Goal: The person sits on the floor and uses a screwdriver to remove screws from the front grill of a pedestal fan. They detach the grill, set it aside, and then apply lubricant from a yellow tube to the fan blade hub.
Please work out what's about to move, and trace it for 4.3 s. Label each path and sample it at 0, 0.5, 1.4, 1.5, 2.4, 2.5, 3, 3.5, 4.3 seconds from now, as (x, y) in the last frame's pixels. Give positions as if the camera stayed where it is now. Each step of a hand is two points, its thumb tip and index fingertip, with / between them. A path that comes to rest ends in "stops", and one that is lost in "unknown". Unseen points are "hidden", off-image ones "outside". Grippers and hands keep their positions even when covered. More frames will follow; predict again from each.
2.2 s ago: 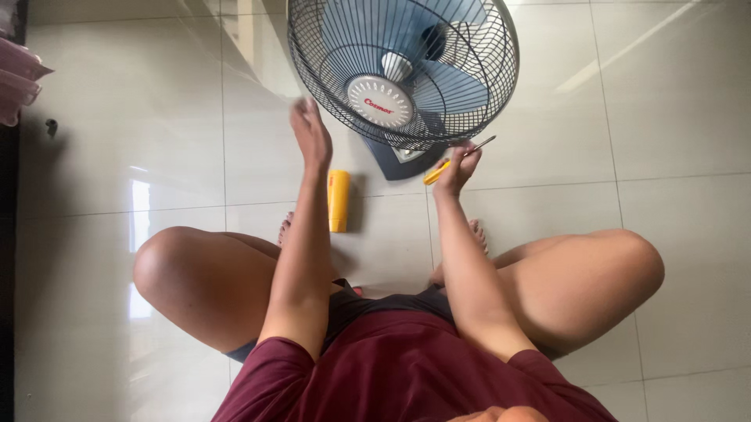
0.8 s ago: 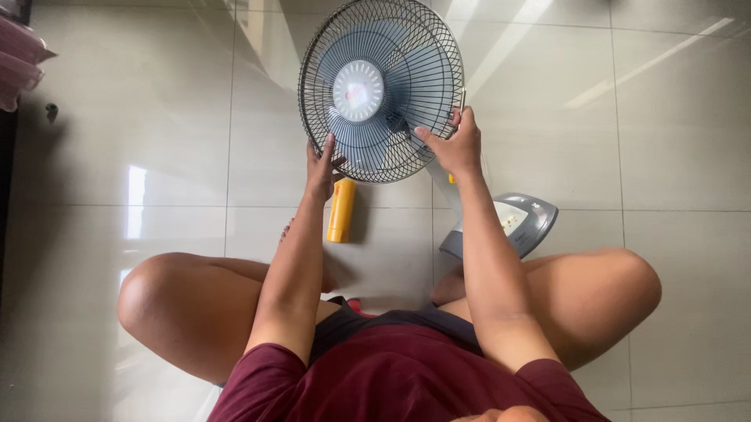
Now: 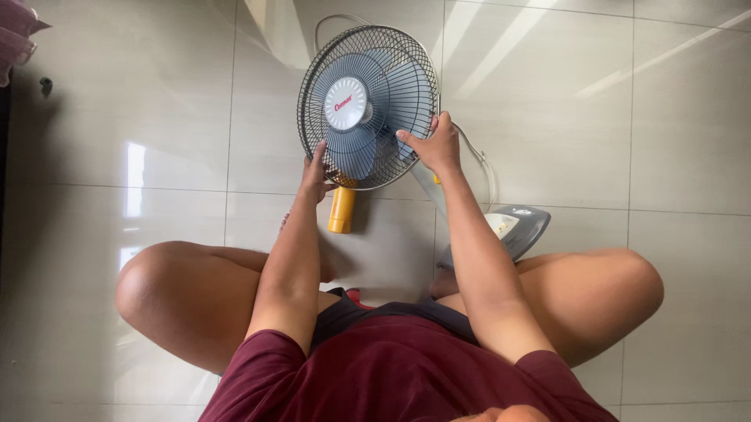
electric fan with blue blades: (387, 127) (378, 133) (375, 144) (375, 145) stops
yellow-handled screwdriver: (438, 147) (430, 158) (425, 182) (425, 185) (400, 199) (402, 199) (408, 196) (406, 194) (394, 202)
left hand: (323, 144)/(313, 152) (321, 148)/(301, 161) (329, 147)/(308, 144) (333, 143)/(316, 138) (402, 183)/(400, 183) (400, 181)/(399, 182) (403, 177)/(403, 176) (405, 183)/(404, 180) (399, 182)/(396, 178)
right hand: (398, 134)/(433, 127) (391, 145)/(425, 143) (426, 170)/(418, 166) (425, 170)/(416, 167) (397, 208)/(398, 190) (397, 213)/(400, 191) (403, 204)/(409, 194) (405, 198)/(402, 189) (396, 201)/(390, 194)

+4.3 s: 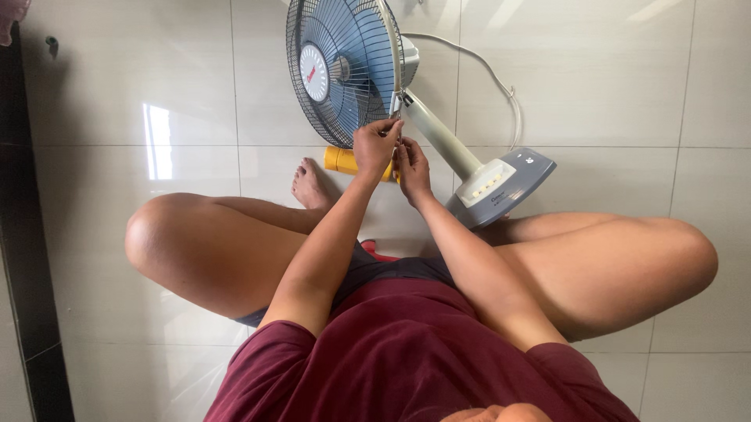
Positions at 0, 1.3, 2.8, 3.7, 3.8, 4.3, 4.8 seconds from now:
left hand: (401, 121)/(398, 118) (393, 113)/(395, 97) (396, 110)/(398, 99) (396, 110)/(399, 99) (395, 110)/(398, 99) stops
right hand: (400, 145)/(395, 139) (389, 150)/(382, 151) (396, 138)/(388, 142) (391, 133)/(387, 137) (391, 133)/(387, 136) (397, 134)/(385, 144) (398, 127)/(384, 139)

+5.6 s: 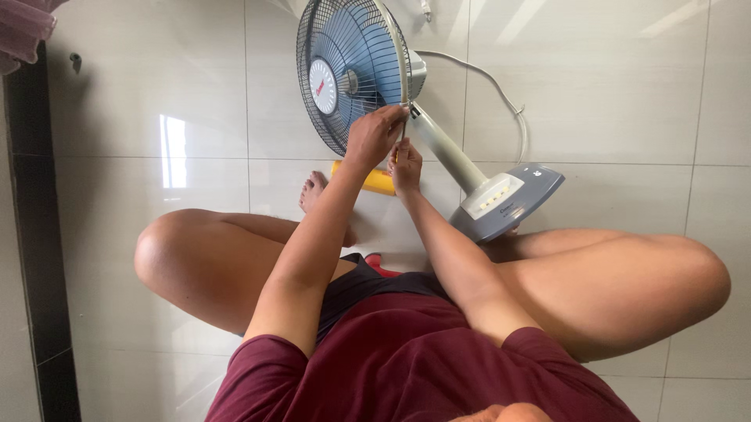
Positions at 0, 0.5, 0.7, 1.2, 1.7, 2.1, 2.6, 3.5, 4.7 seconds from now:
yellow-handled screwdriver: (401, 148) (404, 144) (402, 146) (405, 148) (406, 147) (406, 145) (410, 152) (422, 128) (411, 146)
left hand: (403, 123)/(405, 112) (405, 122)/(407, 111) (405, 123)/(407, 112) (407, 119)/(404, 114) (403, 115)/(405, 113) (405, 113)/(402, 113) (405, 121)/(413, 107) (409, 90)/(418, 84) (408, 113)/(417, 111)
right hand: (406, 139)/(394, 155) (404, 139)/(396, 150) (407, 136)/(394, 153) (409, 140)/(401, 153) (404, 138)/(399, 147) (405, 141)/(403, 148) (402, 157)/(401, 156) (418, 126)/(411, 135) (411, 153)/(404, 148)

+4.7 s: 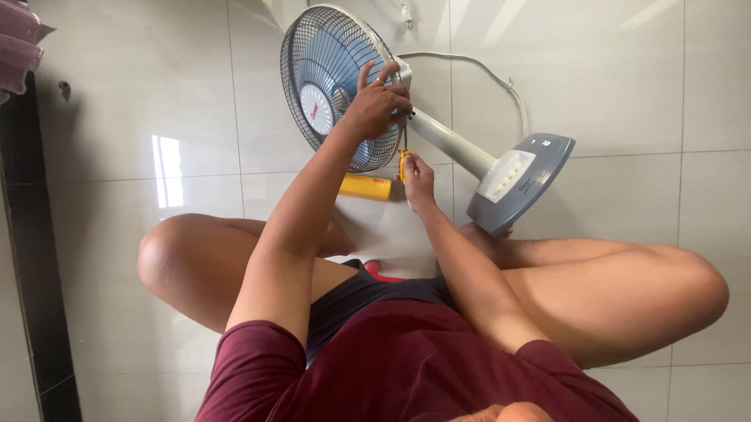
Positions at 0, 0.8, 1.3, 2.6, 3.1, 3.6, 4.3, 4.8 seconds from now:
left hand: (401, 119)/(409, 117) (402, 118)/(411, 116) (403, 119)/(410, 115) (402, 130)/(399, 128) (403, 130)/(401, 131) (405, 141)/(400, 143) (408, 146)/(404, 145) (410, 149)/(403, 147)
right hand: (406, 156)/(399, 151) (406, 157)/(397, 153) (404, 156)/(405, 153) (409, 159)/(406, 150) (407, 158)/(413, 152) (407, 160)/(401, 153) (404, 161)/(406, 152) (405, 170)/(401, 168)

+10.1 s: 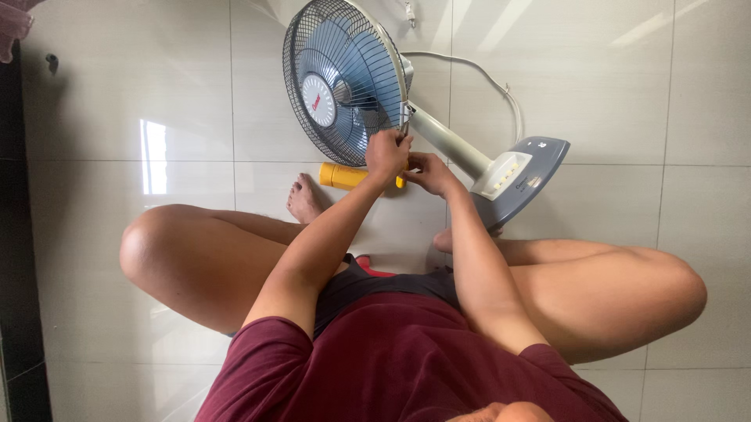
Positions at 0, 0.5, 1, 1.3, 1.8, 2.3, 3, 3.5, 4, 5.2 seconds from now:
yellow-handled screwdriver: (402, 152) (404, 152) (404, 152) (401, 154) (406, 153) (407, 154) (406, 154) (409, 154) (406, 154) (423, 147)
right hand: (400, 174)/(399, 164) (400, 175)/(406, 164) (402, 171)/(400, 161) (398, 173)/(400, 163) (403, 171)/(405, 162) (404, 170)/(402, 160) (404, 169)/(402, 159) (399, 170)/(408, 162) (404, 166)/(405, 159) (412, 143)/(412, 142)

